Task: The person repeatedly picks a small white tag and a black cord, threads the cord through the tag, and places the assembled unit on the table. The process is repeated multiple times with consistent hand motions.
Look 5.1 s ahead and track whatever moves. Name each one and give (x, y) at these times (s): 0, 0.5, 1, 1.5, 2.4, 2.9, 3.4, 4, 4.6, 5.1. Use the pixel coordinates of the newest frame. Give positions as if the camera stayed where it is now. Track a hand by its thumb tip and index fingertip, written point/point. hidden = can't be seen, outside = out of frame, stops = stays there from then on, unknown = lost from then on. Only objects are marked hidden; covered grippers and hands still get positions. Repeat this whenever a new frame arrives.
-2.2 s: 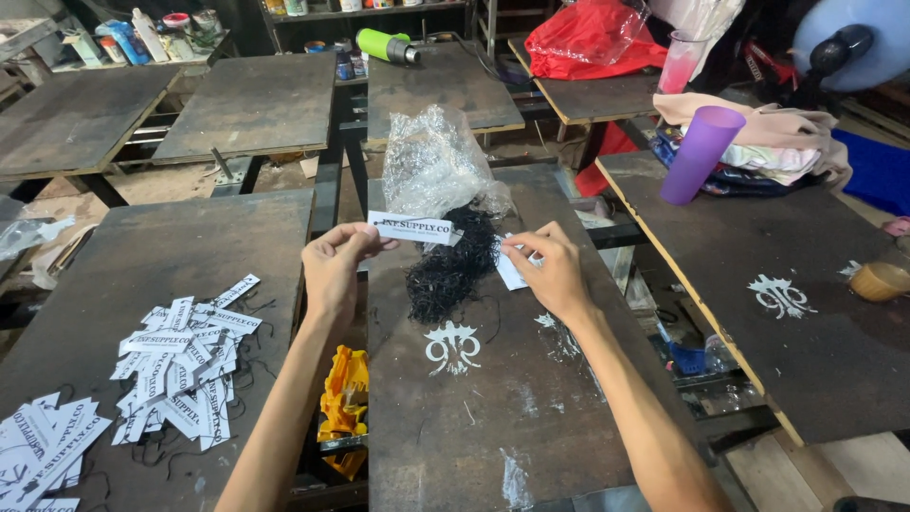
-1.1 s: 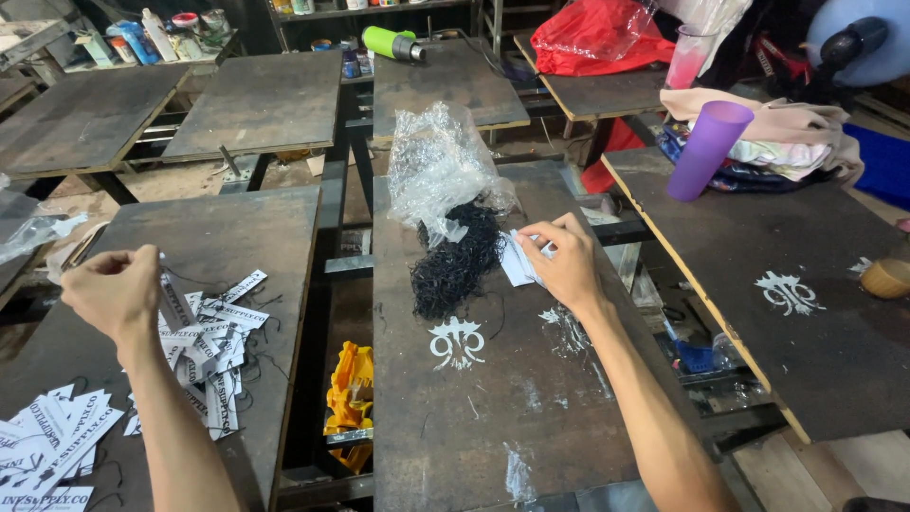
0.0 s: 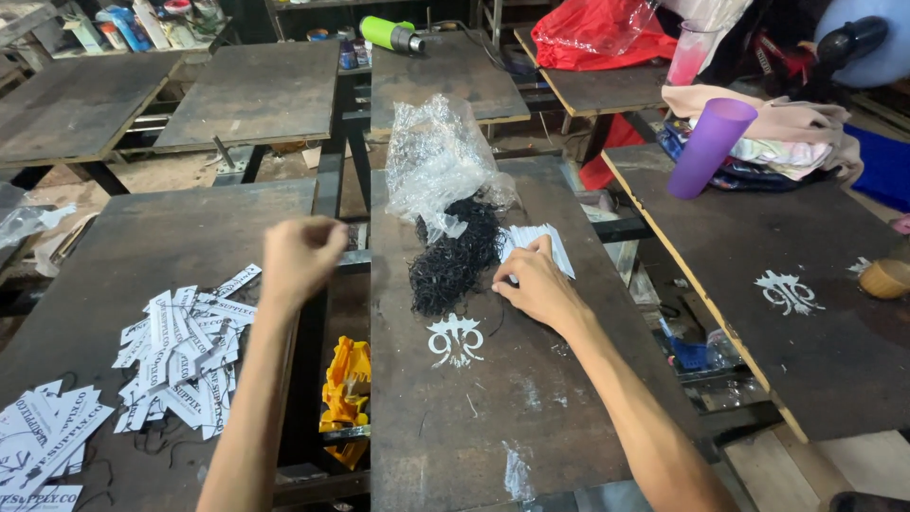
white printed tag: hidden hidden hidden hidden hidden hidden hidden hidden (538, 218) (502, 240)
thin black cord: hidden hidden hidden (468, 279) (468, 269) (433, 265) (416, 254) (384, 247) (412, 259) (443, 279)
left hand: (347, 234)/(352, 230) (418, 261)/(418, 262) (415, 261)/(417, 261) (460, 282)/(462, 278) (450, 282)/(454, 278) (428, 249)/(433, 235) (419, 240)/(418, 218) (370, 215)/(357, 197) (421, 246)/(409, 231) (445, 275)/(441, 258)
right hand: (500, 285)/(499, 288) (503, 297)/(509, 300) (495, 291)/(504, 296) (476, 269)/(474, 271) (494, 247)/(497, 252) (484, 281)/(469, 268) (481, 290)/(476, 286) (551, 252)/(558, 249) (557, 232)/(554, 223) (509, 252)/(509, 237)

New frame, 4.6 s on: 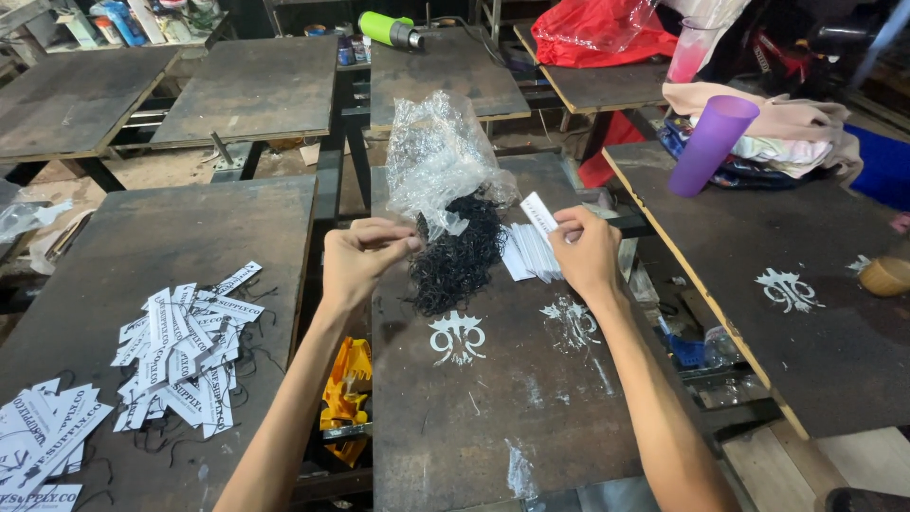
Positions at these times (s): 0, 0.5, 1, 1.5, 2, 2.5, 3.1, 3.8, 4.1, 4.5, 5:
white printed tag: (540, 216) (504, 238) (488, 248) (482, 254) (483, 255) (479, 250) (470, 270) (472, 263) (455, 256) (437, 237) (417, 209)
thin black cord: (414, 257) (445, 277) (458, 284) (450, 283) hidden hidden (460, 279) (447, 265) (432, 256) (409, 242) (396, 243)
left hand: (423, 244)/(410, 228) (447, 274)/(442, 256) (455, 285)/(453, 269) (455, 281)/(452, 266) (458, 281)/(438, 228) (459, 278)/(456, 253) (462, 289)/(462, 263) (444, 278)/(450, 252) (421, 262)/(432, 242) (401, 242)/(410, 221) (377, 219)/(382, 194)
right hand: (559, 230)/(557, 221) (512, 251)/(511, 235) (487, 260)/(490, 259) (477, 265)/(482, 266) (478, 267)/(483, 268) (473, 265)/(498, 240) (468, 276)/(463, 273) (505, 236)/(505, 237) (528, 222)/(527, 222) (542, 213)/(542, 213) (538, 214)/(538, 215)

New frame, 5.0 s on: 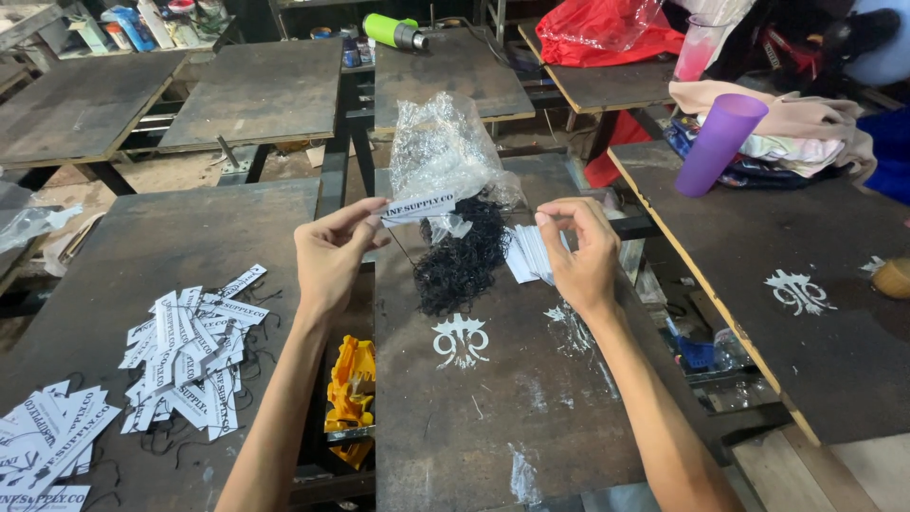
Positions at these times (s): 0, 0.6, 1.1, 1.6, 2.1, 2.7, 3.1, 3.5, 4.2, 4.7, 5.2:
white printed tag: (419, 209) (427, 216) (472, 249) (487, 232) (478, 241) (477, 239) (482, 236) (457, 239) (190, 242) (195, 311) (190, 311)
thin black cord: (398, 243) (402, 249) (435, 256) (451, 236) (440, 244) (443, 250) (445, 244) (421, 247) hidden hidden hidden
left hand: (379, 219)/(384, 195) (382, 218)/(392, 200) (434, 249)/(443, 228) (439, 269)/(448, 239) (423, 237)/(434, 234) (455, 273)/(450, 241) (448, 269)/(442, 239) (430, 242)/(431, 238) (152, 243)/(154, 238) (160, 316)/(139, 326) (273, 228)/(272, 221)
right hand: (541, 213)/(541, 214) (521, 246)/(519, 242) (487, 250)/(485, 232) (506, 235)/(503, 227) (497, 241)/(495, 232) (495, 241)/(493, 231) (500, 237)/(499, 226) (487, 244)/(484, 226) (532, 228)/(529, 222) (527, 233)/(525, 225) (467, 300)/(463, 298)

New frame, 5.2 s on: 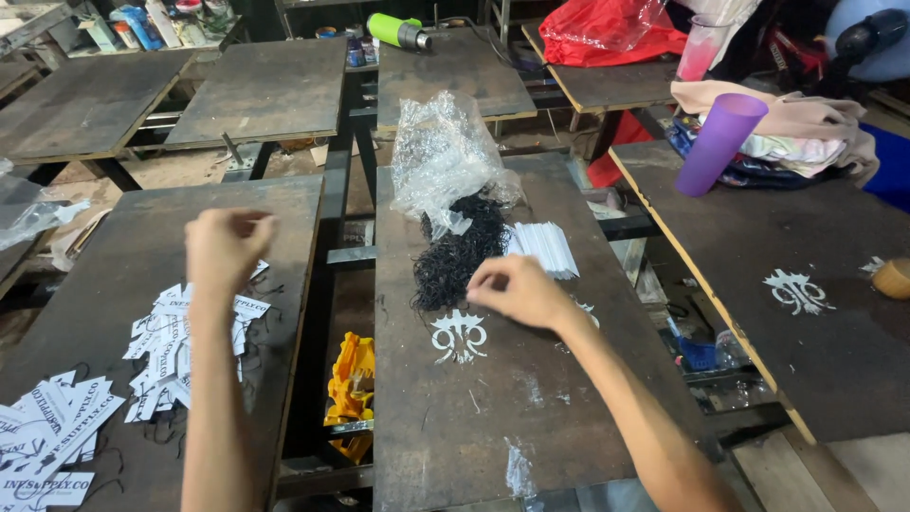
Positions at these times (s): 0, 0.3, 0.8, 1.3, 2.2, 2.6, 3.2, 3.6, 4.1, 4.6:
thin black cord: hidden (445, 352) (441, 310) (472, 267) (462, 257) (455, 260) (437, 275) hidden hidden hidden
left hand: (278, 224)/(277, 218) (384, 258)/(389, 245) (416, 247)/(417, 239) (450, 296)/(456, 279) (435, 276)/(440, 261) (432, 273)/(435, 263) (434, 275)/(430, 269) (422, 263)/(422, 257) (416, 257)/(418, 252) (417, 256)/(417, 252)
right hand: (469, 297)/(465, 295) (455, 354)/(450, 353) (442, 312)/(448, 316) (521, 219)/(518, 222) (553, 205)/(549, 208) (556, 202)/(553, 205) (570, 192)/(568, 193) (564, 229)/(555, 224) (562, 250)/(560, 242) (571, 238)/(570, 227)

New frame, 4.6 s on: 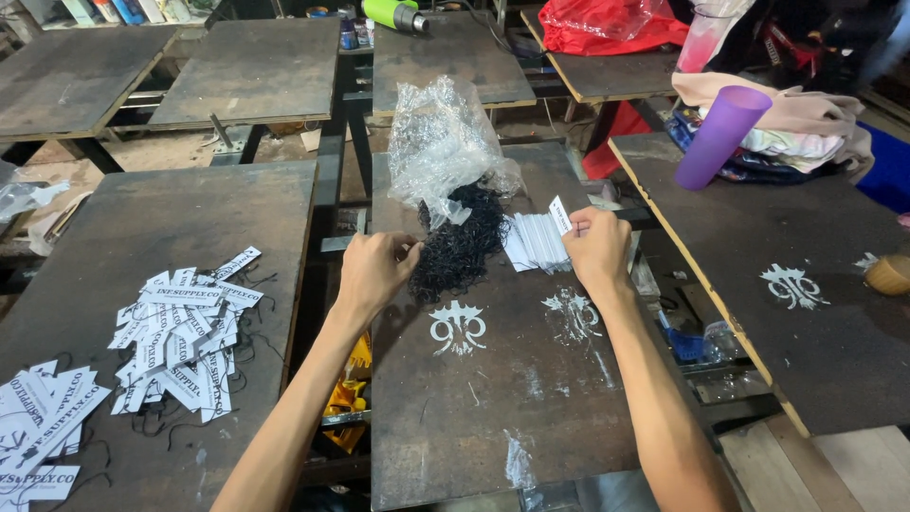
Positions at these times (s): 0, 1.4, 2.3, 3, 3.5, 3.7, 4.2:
white printed tag: (560, 216) (471, 276) (469, 283) (455, 291) (461, 281) stops
left hand: (418, 249)/(417, 244) (465, 272)/(471, 234) (461, 276)/(472, 242) (466, 262)/(470, 248) (463, 259)/(464, 257) (461, 258)/(462, 258) (457, 249)/(463, 247)
right hand: (574, 232)/(573, 220) (485, 241)/(479, 236) (479, 248)/(472, 231) (478, 255)/(469, 253) (466, 255)/(472, 244) (469, 258)/(479, 256) (462, 265)/(463, 246)

